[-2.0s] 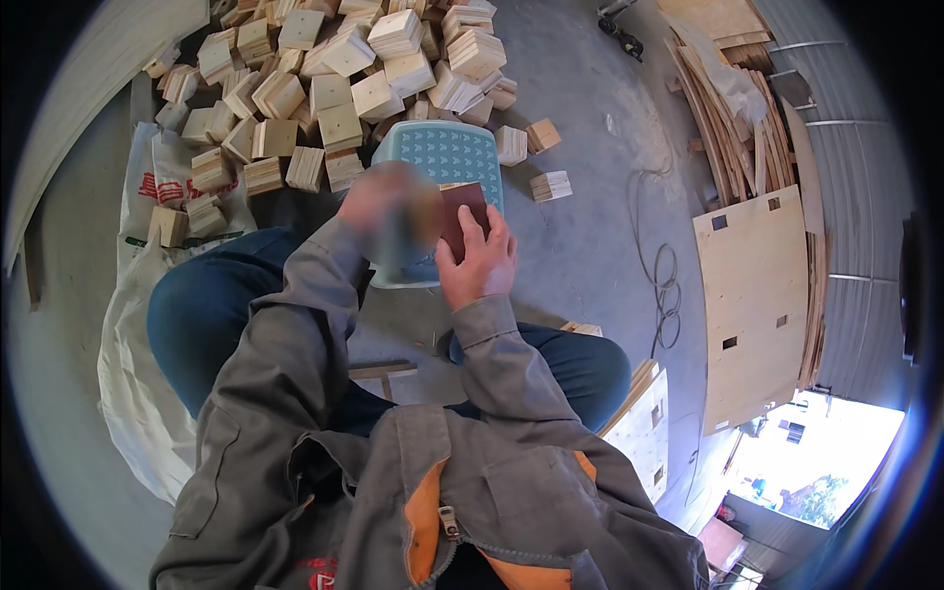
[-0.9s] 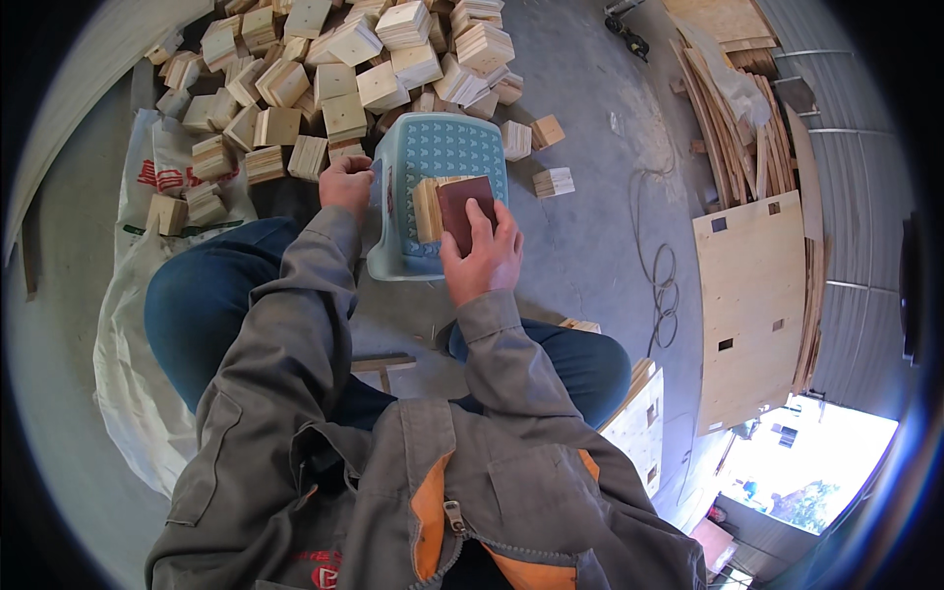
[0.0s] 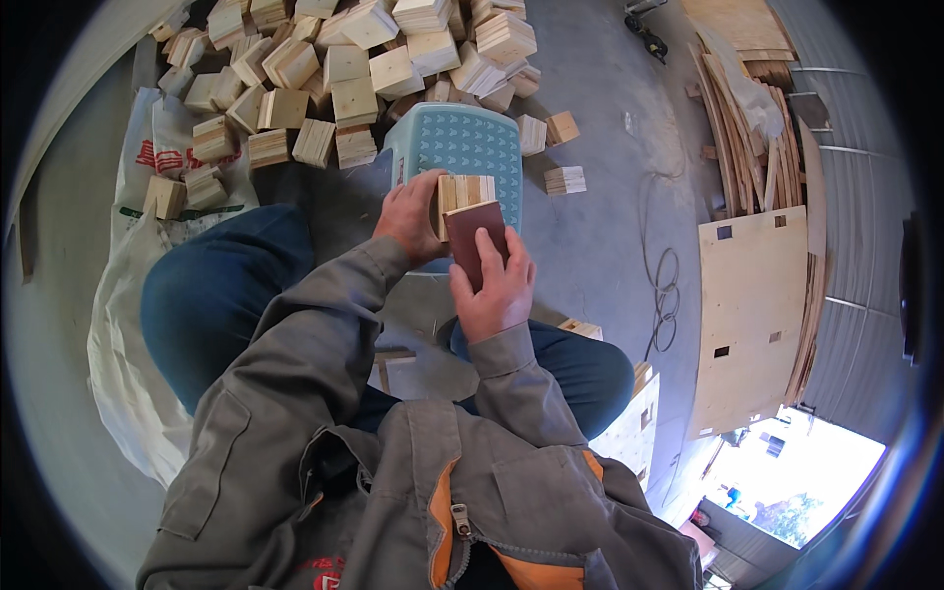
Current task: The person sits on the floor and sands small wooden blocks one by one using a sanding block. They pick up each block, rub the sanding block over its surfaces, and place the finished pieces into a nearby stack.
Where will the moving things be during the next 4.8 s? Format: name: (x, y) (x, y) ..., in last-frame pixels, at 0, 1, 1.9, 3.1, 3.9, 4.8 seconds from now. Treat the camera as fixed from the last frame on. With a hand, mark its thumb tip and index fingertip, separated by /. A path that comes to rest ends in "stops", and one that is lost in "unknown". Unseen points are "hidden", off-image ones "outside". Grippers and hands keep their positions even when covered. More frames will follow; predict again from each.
reddish-brown sanding block: (479, 243) (494, 228) (484, 236) (472, 151) (479, 203) (491, 243)
right hand: (459, 268)/(482, 228) (474, 250)/(499, 212) (465, 262)/(484, 222) (453, 176)/(473, 136) (462, 226)/(479, 185) (474, 267)/(495, 225)

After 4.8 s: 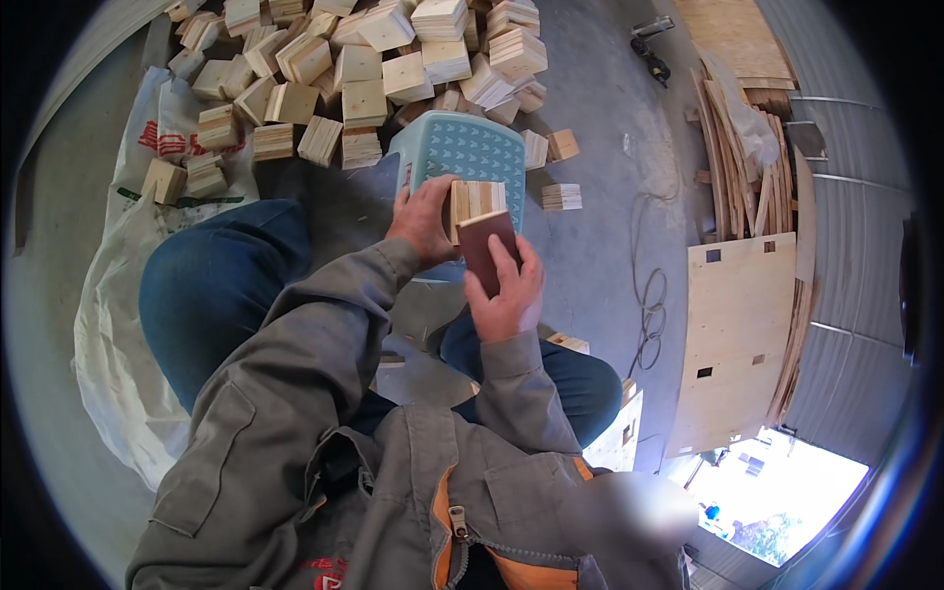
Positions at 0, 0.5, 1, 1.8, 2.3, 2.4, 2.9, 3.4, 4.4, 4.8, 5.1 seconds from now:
layered plywood block: (476, 206) (479, 217) (475, 212) (478, 231) (473, 231) (476, 224) (470, 216) (475, 218) (480, 218) stops
reddish-brown sanding block: (490, 254) (538, 175) (513, 251) (528, 289) (511, 287) (507, 289) (498, 282) (521, 270) (519, 232) (530, 263) (526, 282)
left hand: (468, 245)/(456, 180) (464, 250)/(459, 184) (461, 246)/(456, 181) (458, 260)/(463, 200) (457, 260)/(468, 185) (458, 255)/(468, 181) (454, 246)/(457, 179) (455, 244)/(462, 183) (457, 242)/(469, 184) stops
right hand: (471, 276)/(495, 237) (525, 177)/(542, 156) (502, 260)/(531, 231) (518, 295)/(544, 274) (505, 293)/(526, 273) (506, 290)/(520, 272) (503, 278)/(504, 265) (523, 263)/(528, 246) (509, 238)/(536, 214) (526, 262)/(541, 238) (526, 284)/(542, 258)

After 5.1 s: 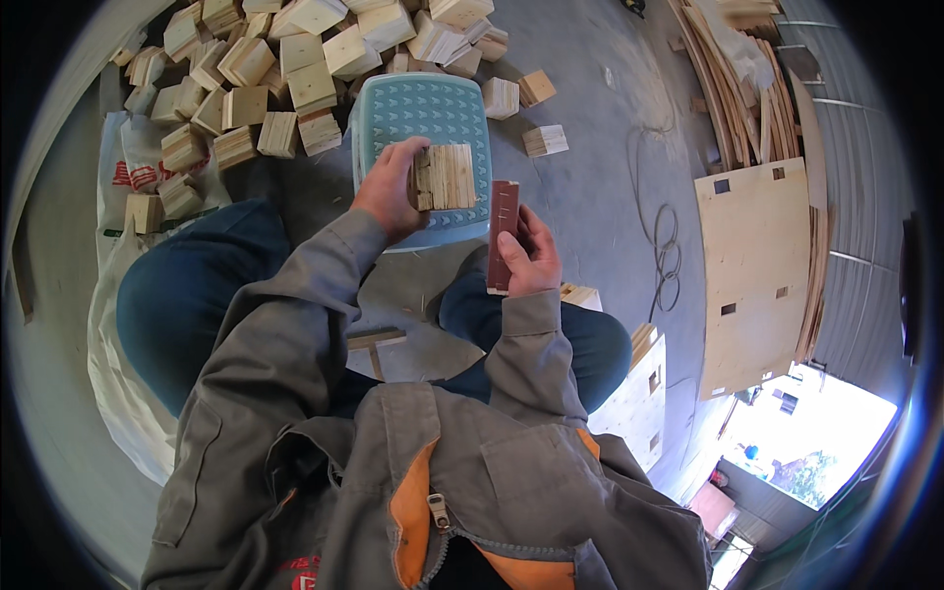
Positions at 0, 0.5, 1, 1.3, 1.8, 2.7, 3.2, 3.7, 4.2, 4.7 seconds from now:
reddish-brown sanding block: (503, 235) (489, 194) (495, 226) (514, 223) (498, 224) (499, 225) (488, 174) (490, 172) (497, 233) (497, 158)
right hand: (500, 236)/(517, 205) (486, 189)/(493, 169) (489, 227)/(507, 203) (510, 221)/(523, 198) (495, 220)/(509, 197) (494, 228)/(516, 198) (492, 170)/(490, 152) (498, 169)/(499, 152) (502, 228)/(506, 206) (485, 160)/(510, 136)

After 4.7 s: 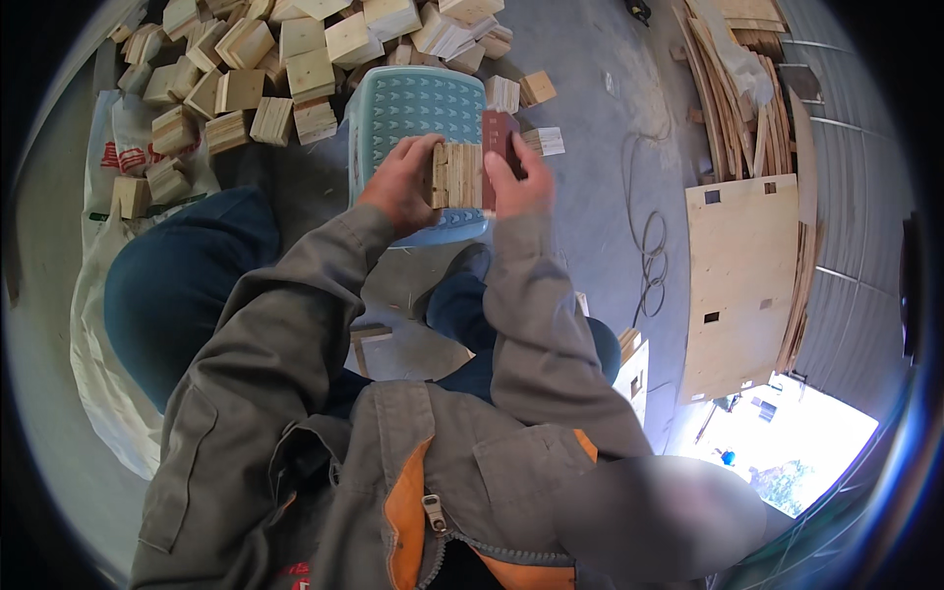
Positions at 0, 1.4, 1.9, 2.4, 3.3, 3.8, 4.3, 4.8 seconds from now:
reddish-brown sanding block: (500, 159) (491, 192) (493, 159) (481, 139) (475, 171) (478, 149) (469, 149) (478, 159)
left hand: (434, 203)/(440, 139) (445, 200)/(443, 137) (447, 199)/(446, 134) (449, 194)/(444, 132) stops
right hand: (488, 161)/(513, 138) (465, 208)/(494, 169) (469, 180)/(499, 142) (459, 155)/(483, 118) (453, 191)/(477, 151) (454, 173)/(483, 134) (450, 169)/(475, 131) (454, 182)/(482, 141)

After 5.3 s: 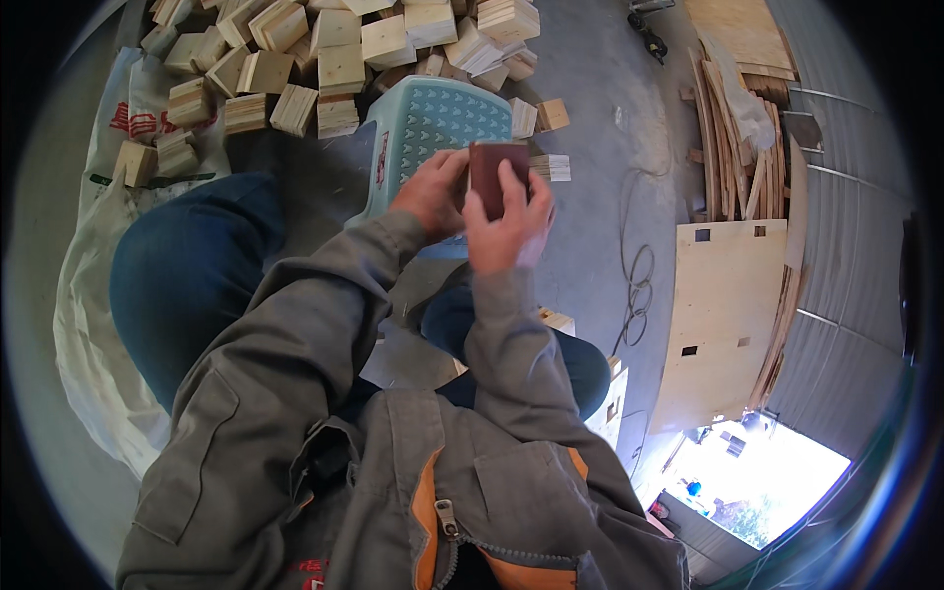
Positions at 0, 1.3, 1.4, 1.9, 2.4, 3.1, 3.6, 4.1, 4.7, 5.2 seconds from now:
layered plywood block: (466, 183) (489, 186) (492, 186) (491, 184) (488, 186) stops
reddish-brown sanding block: (499, 180) (537, 160) (540, 158) (503, 243) (528, 163) (523, 215) stops
left hand: (474, 208)/(476, 154) (467, 220)/(476, 155) (468, 220)/(477, 155) (470, 216)/(477, 155) (468, 218)/(476, 155) (491, 225)/(465, 144) (484, 232)/(459, 142) (461, 220)/(455, 214) (483, 222)/(488, 223) (443, 288)/(441, 273)
right hand: (472, 198)/(502, 164) (516, 170)/(546, 145) (517, 169)/(547, 145) (477, 261)/(511, 227) (511, 177)/(539, 146) (504, 229)/(534, 196) stops

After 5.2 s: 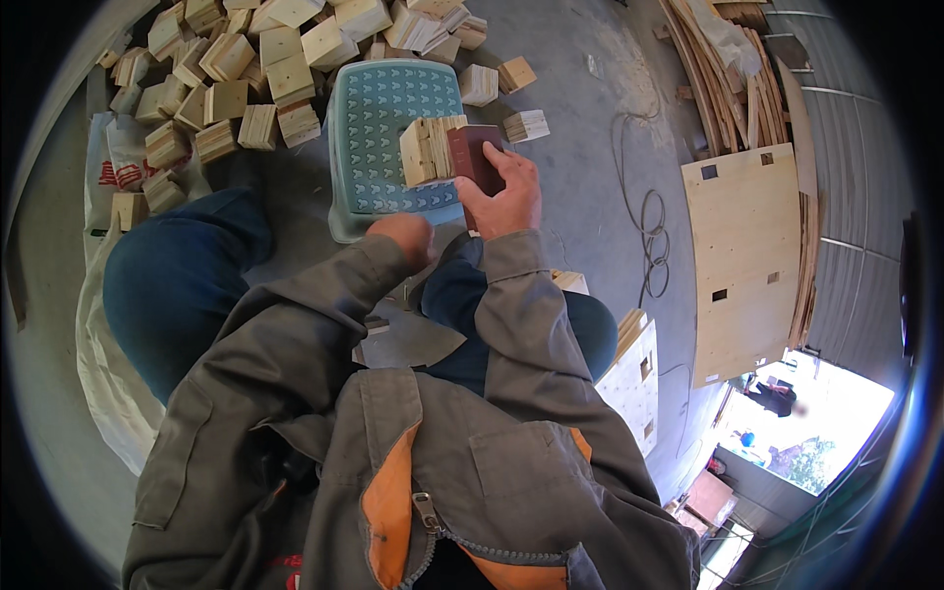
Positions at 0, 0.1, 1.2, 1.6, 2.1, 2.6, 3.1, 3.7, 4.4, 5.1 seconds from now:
layered plywood block: (432, 149) (432, 149) (443, 148) (436, 146) (445, 146) (434, 151) (441, 147) (407, 146) (407, 158) (404, 158)
reddish-brown sanding block: (476, 165) (477, 165) (503, 178) (479, 126) (471, 181) (445, 103) (540, 200) (508, 217) (503, 215) (492, 214)
left hand: (426, 260)/(422, 246) (430, 243)/(418, 230) (431, 184)/(417, 122) (430, 183)/(416, 123) (431, 182)/(420, 123) (430, 184)/(417, 124) (427, 177)/(416, 119) (380, 196)/(384, 138) (386, 187)/(382, 162) (383, 166)/(376, 160)
right hand: (458, 184)/(486, 147) (459, 184)/(486, 147) (485, 199)/(513, 159) (462, 145)/(486, 109) (452, 209)/(475, 165) (434, 123)/(452, 86) (521, 205)/(551, 176) (492, 229)/(524, 200) (490, 227)/(520, 200) (480, 227)/(509, 197)

